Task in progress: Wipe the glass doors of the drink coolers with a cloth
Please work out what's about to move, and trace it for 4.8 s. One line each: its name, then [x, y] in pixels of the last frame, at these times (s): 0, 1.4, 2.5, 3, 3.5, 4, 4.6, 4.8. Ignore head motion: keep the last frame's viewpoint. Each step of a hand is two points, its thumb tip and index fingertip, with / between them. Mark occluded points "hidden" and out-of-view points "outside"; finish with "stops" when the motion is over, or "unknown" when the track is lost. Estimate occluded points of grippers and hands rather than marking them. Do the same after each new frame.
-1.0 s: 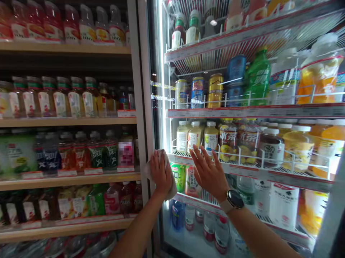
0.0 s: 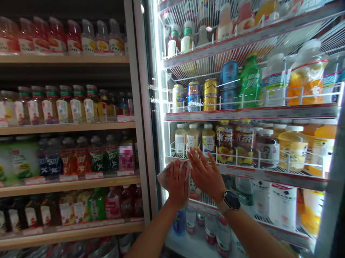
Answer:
pale cleaning cloth: [172, 179] [216, 204] [220, 192] [197, 155] [179, 186] [164, 167] [167, 196] [165, 193]
left hand: [184, 177]/[185, 165] [230, 211]/[238, 198] [230, 195]/[245, 187] [211, 154]/[215, 138] [191, 189]/[192, 176] [175, 159]/[173, 145] [172, 192]/[171, 180] [175, 189]/[172, 177]
right hand: [191, 168]/[187, 153] [249, 171]/[256, 153] [251, 170]/[259, 152] [245, 174]/[252, 155] [194, 175]/[189, 160] stops

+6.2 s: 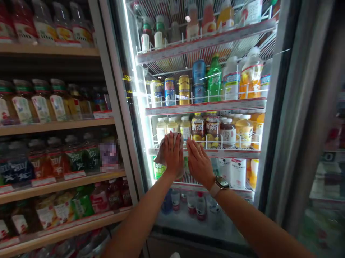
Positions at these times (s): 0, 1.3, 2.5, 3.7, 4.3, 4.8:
pale cleaning cloth: [169, 154] [169, 174] [161, 166] [165, 169] [162, 141] [165, 175]
left hand: [181, 147]/[179, 134] [149, 155]/[140, 145] [126, 168]/[129, 156] [153, 155]/[147, 142] stops
right hand: [190, 156]/[187, 142] [166, 180]/[160, 169] [161, 169]/[149, 162] [162, 175]/[152, 168] [161, 145]/[150, 135] [169, 180]/[156, 174]

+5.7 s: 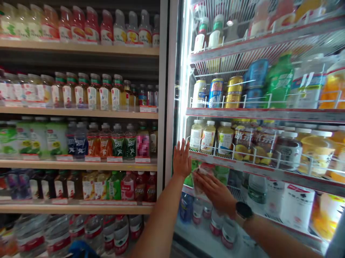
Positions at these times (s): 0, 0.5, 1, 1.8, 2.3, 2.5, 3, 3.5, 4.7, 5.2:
pale cleaning cloth: [203, 182] [202, 151] [206, 175] [203, 178] [202, 153] [201, 171] [209, 145] [203, 180] [203, 171] [203, 160]
right hand: [207, 189]/[194, 180] [201, 152]/[191, 141] [204, 175]/[192, 166] [206, 183]/[193, 174] [202, 156]/[192, 144] [203, 177]/[193, 165] [205, 146]/[196, 134] [205, 186]/[194, 176] [204, 171]/[193, 162] [202, 162]/[192, 151]

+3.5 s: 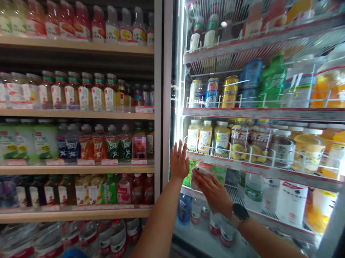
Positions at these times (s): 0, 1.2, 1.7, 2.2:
pale cleaning cloth: [202, 181] [201, 171] [201, 160] [209, 155]
right hand: [204, 186]/[193, 176] [202, 171]/[190, 162] [200, 162]/[190, 151] [208, 155]/[199, 143]

